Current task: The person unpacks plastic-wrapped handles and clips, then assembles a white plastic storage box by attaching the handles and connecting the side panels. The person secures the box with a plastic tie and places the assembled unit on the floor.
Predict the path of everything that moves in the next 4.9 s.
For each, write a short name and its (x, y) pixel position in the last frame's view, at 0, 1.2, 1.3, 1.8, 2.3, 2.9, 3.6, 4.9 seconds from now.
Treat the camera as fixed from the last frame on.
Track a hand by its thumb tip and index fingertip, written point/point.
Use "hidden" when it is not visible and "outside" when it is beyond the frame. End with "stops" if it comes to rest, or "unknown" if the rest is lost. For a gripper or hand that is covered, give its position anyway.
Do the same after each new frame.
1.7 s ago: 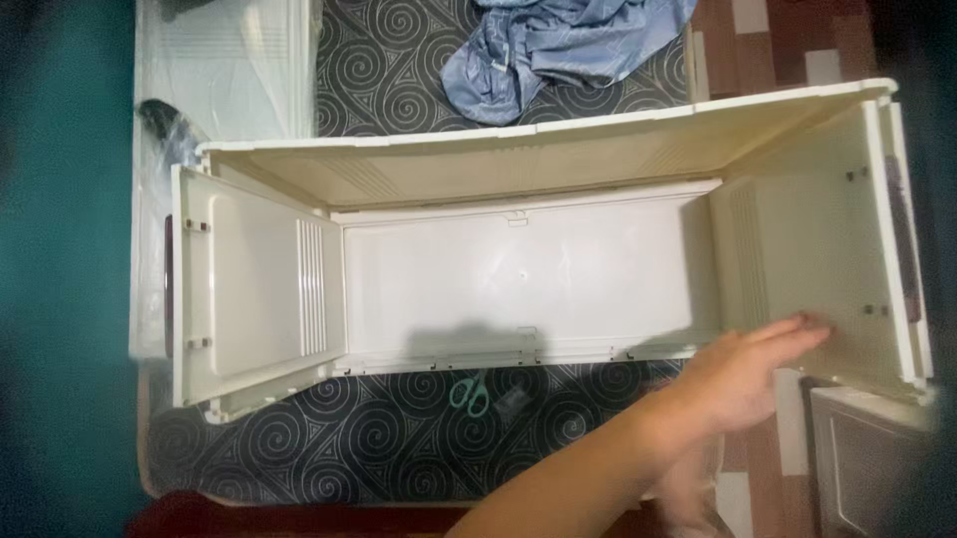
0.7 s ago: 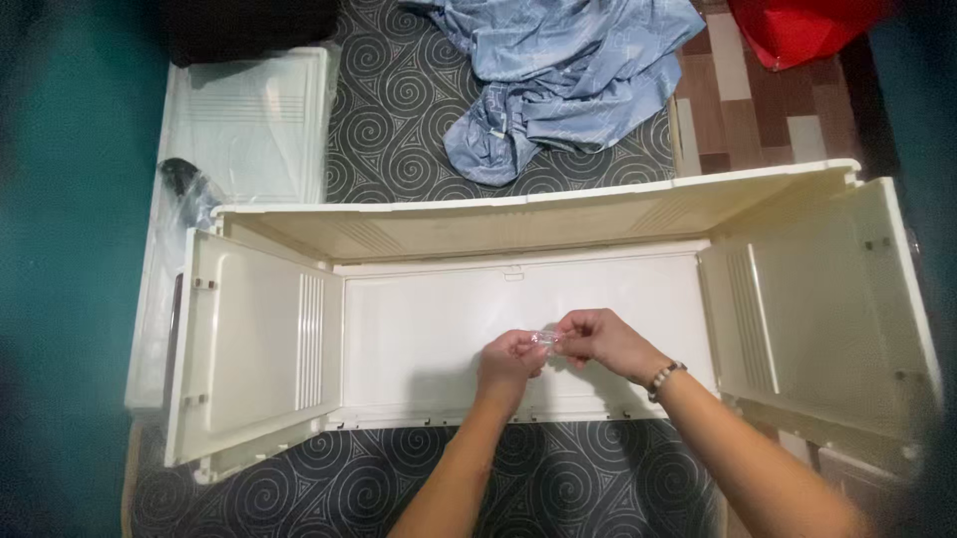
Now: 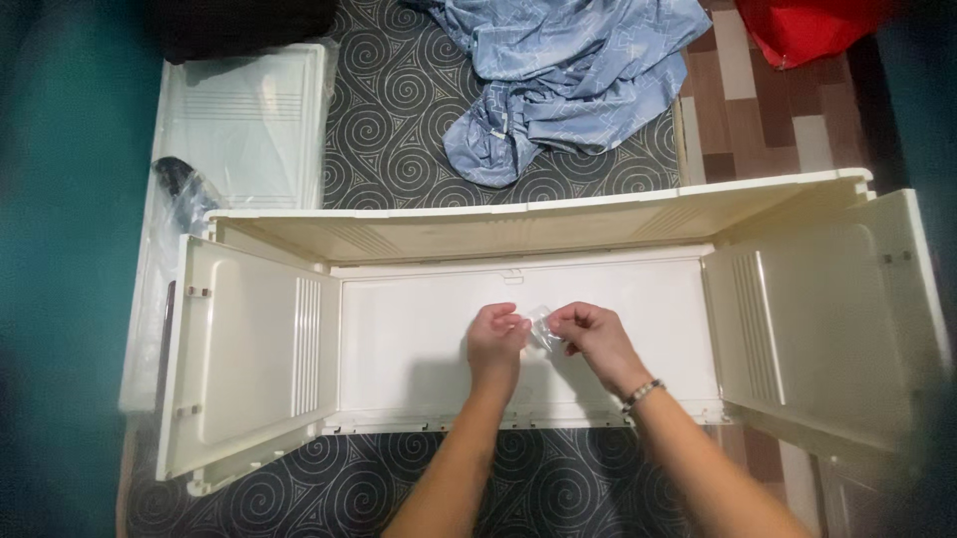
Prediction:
left hand: (528, 324)/(520, 311) (539, 316)/(541, 321) (541, 316)/(542, 321) (537, 315)/(541, 321) (547, 320)/(548, 325) (548, 321)/(548, 328) (545, 319)/(545, 319) (536, 323)/(544, 318)

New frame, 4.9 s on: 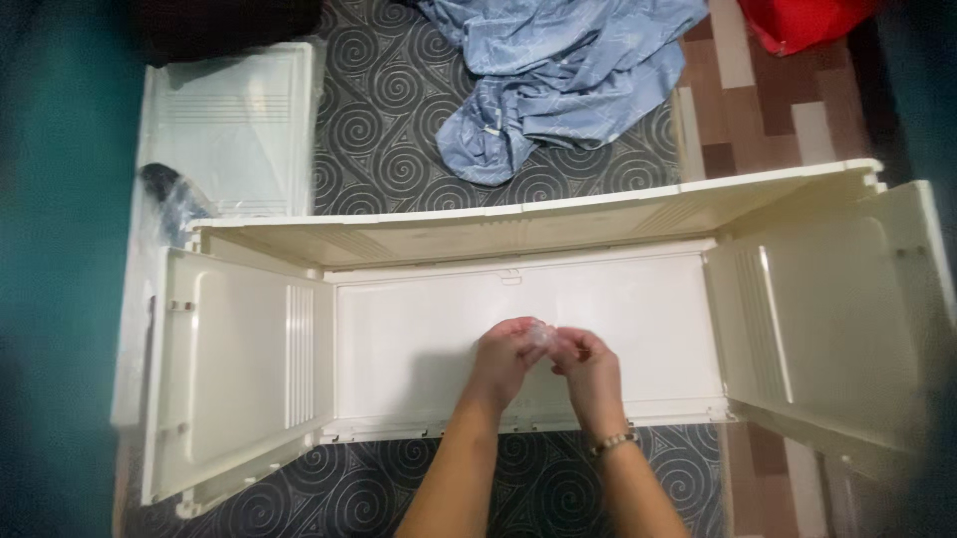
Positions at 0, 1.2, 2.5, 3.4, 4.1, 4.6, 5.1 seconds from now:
small clear plastic bag: (543, 336) (528, 338) (523, 393) (502, 411) (506, 422) (503, 395) (573, 401)
left hand: (535, 331)/(543, 326) (550, 335)/(560, 336) (514, 363)/(528, 359) (514, 380)/(525, 384) (533, 395)/(531, 398) (517, 388)/(517, 388) (528, 393)/(524, 395)
right hand: (554, 344)/(555, 337) (567, 334)/(563, 331) (541, 381)/(549, 373) (534, 387)/(539, 389) (538, 396)/(536, 398) (548, 392)/(544, 396) (536, 392)/(535, 396)

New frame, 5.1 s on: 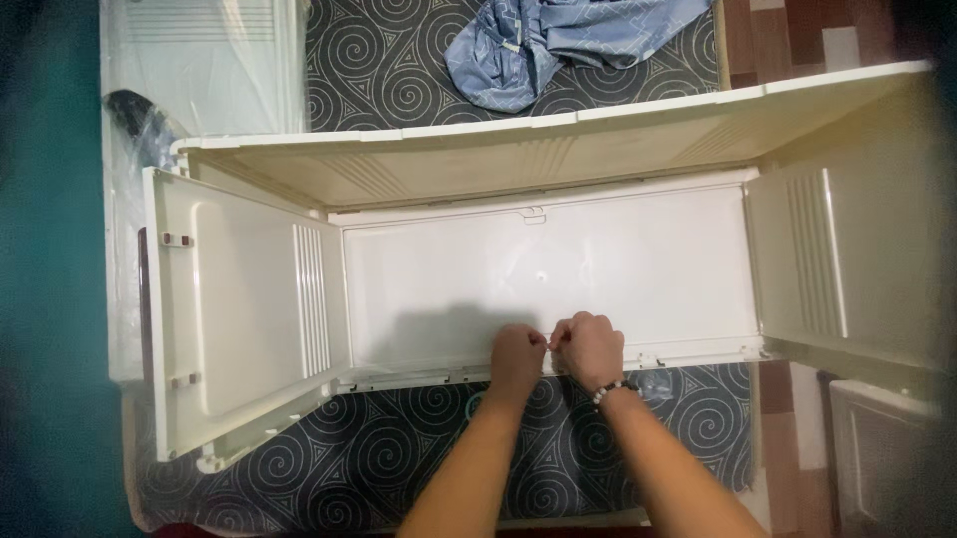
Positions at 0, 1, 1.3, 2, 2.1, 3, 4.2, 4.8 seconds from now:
right hand: (555, 342)/(554, 346) (556, 345)/(557, 347) (558, 344)/(560, 347) (540, 339)/(553, 337) (544, 337)/(554, 335) (559, 350)/(550, 341) (558, 346)/(558, 345) (545, 338)/(540, 331)

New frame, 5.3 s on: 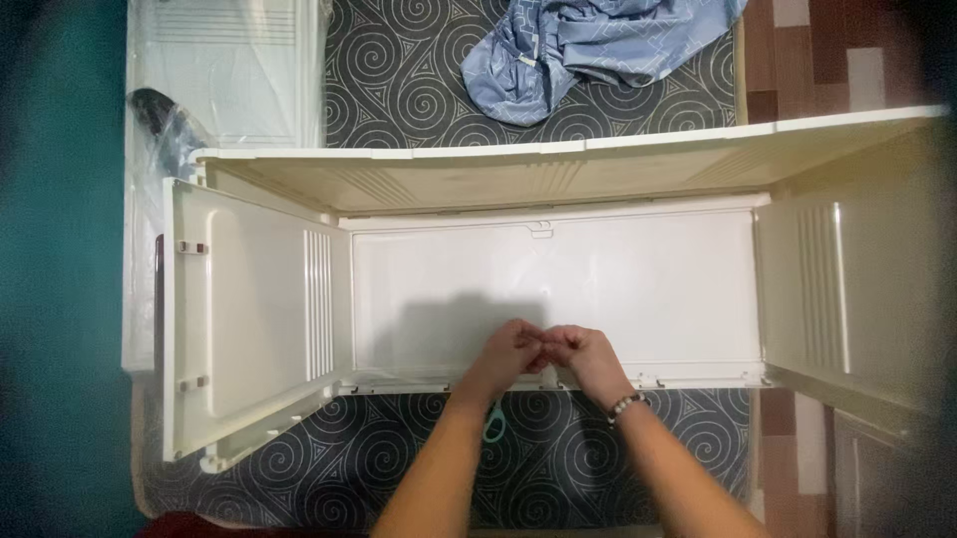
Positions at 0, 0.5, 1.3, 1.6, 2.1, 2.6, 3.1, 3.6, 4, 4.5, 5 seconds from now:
left hand: (538, 341)/(542, 338) (545, 337)/(542, 340) (536, 348)/(537, 349) (530, 356)/(534, 358) (531, 356)/(530, 358) (530, 356)/(533, 354) (532, 355)/(533, 355) (537, 351)/(533, 350) (540, 358)/(539, 351) (529, 303)/(536, 295) (542, 297)/(548, 292)
right hand: (545, 346)/(536, 348) (550, 339)/(543, 344) (549, 358)/(546, 357) (548, 357)/(546, 357) (550, 357)/(541, 355) (551, 350)/(544, 355) (549, 347)/(542, 353) (548, 356)/(542, 352) (543, 358)/(538, 343) (559, 319)/(557, 312) (548, 308)/(545, 302)

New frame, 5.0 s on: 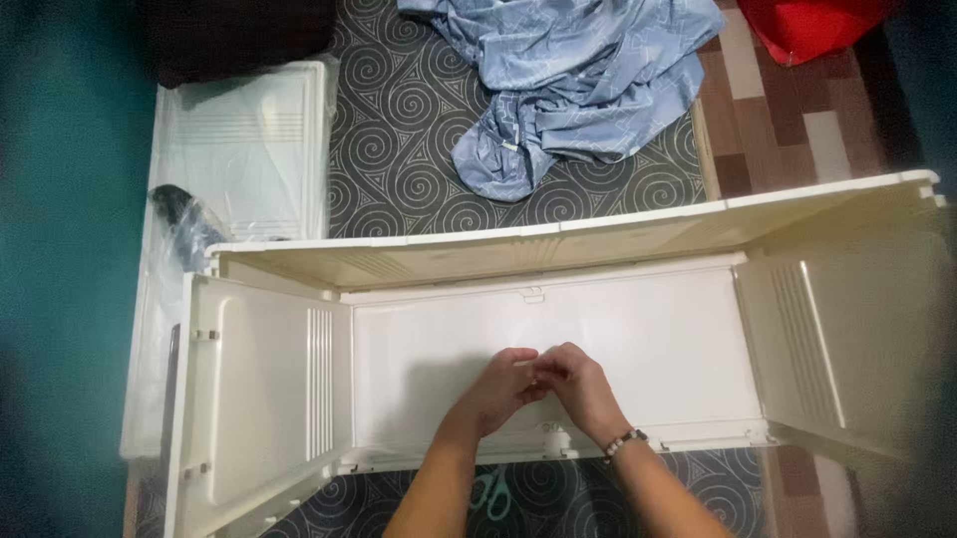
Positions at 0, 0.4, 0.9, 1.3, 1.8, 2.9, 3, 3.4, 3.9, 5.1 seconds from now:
small round metal piece: hidden hidden (536, 311) (542, 290) (541, 284) (546, 277) hidden hidden hidden (551, 274)
left hand: (534, 364)/(541, 359) (529, 342)/(533, 342) (530, 311)/(533, 307) (524, 295)/(527, 295) (525, 288)/(535, 291) (536, 281)/(542, 287) (537, 280)/(543, 289) (545, 280)/(546, 288) (541, 279)/(545, 279) (527, 301)/(537, 299)
right hand: (541, 374)/(538, 369) (542, 348)/(533, 350) (541, 314)/(535, 314) (552, 284)/(551, 286) (551, 281)/(547, 280) (548, 275)/(551, 277) (548, 276)/(550, 277) (550, 276)/(550, 276) (551, 272)/(553, 275) (542, 303)/(539, 299)

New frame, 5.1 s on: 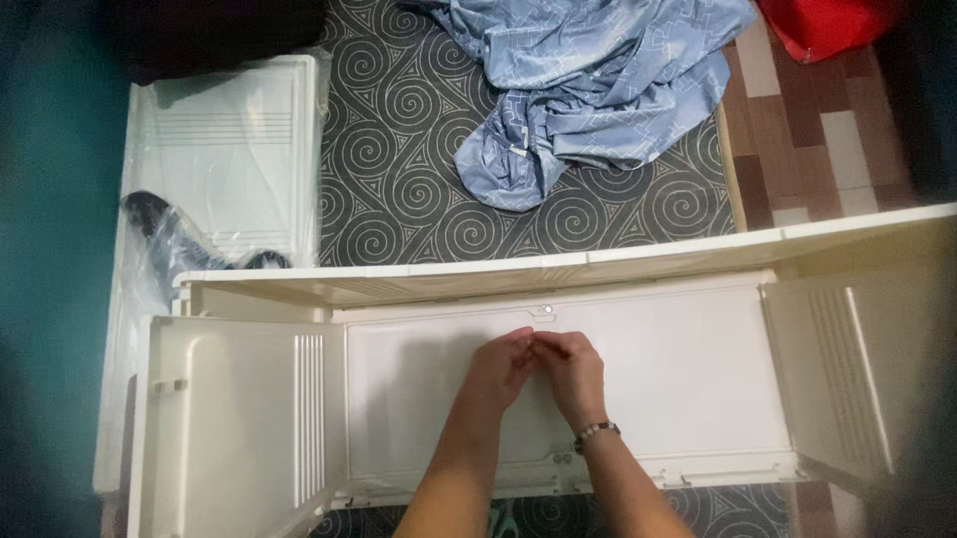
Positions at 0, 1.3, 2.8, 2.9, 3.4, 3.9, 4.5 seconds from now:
left hand: (522, 335)/(532, 331) (536, 335)/(546, 339) (530, 314)/(528, 311) stops
right hand: (540, 344)/(536, 338) (551, 329)/(540, 336) (543, 311)/(537, 311) (541, 310)/(537, 310) (545, 308)/(542, 309) (543, 308)/(545, 309) (540, 305)/(567, 305)

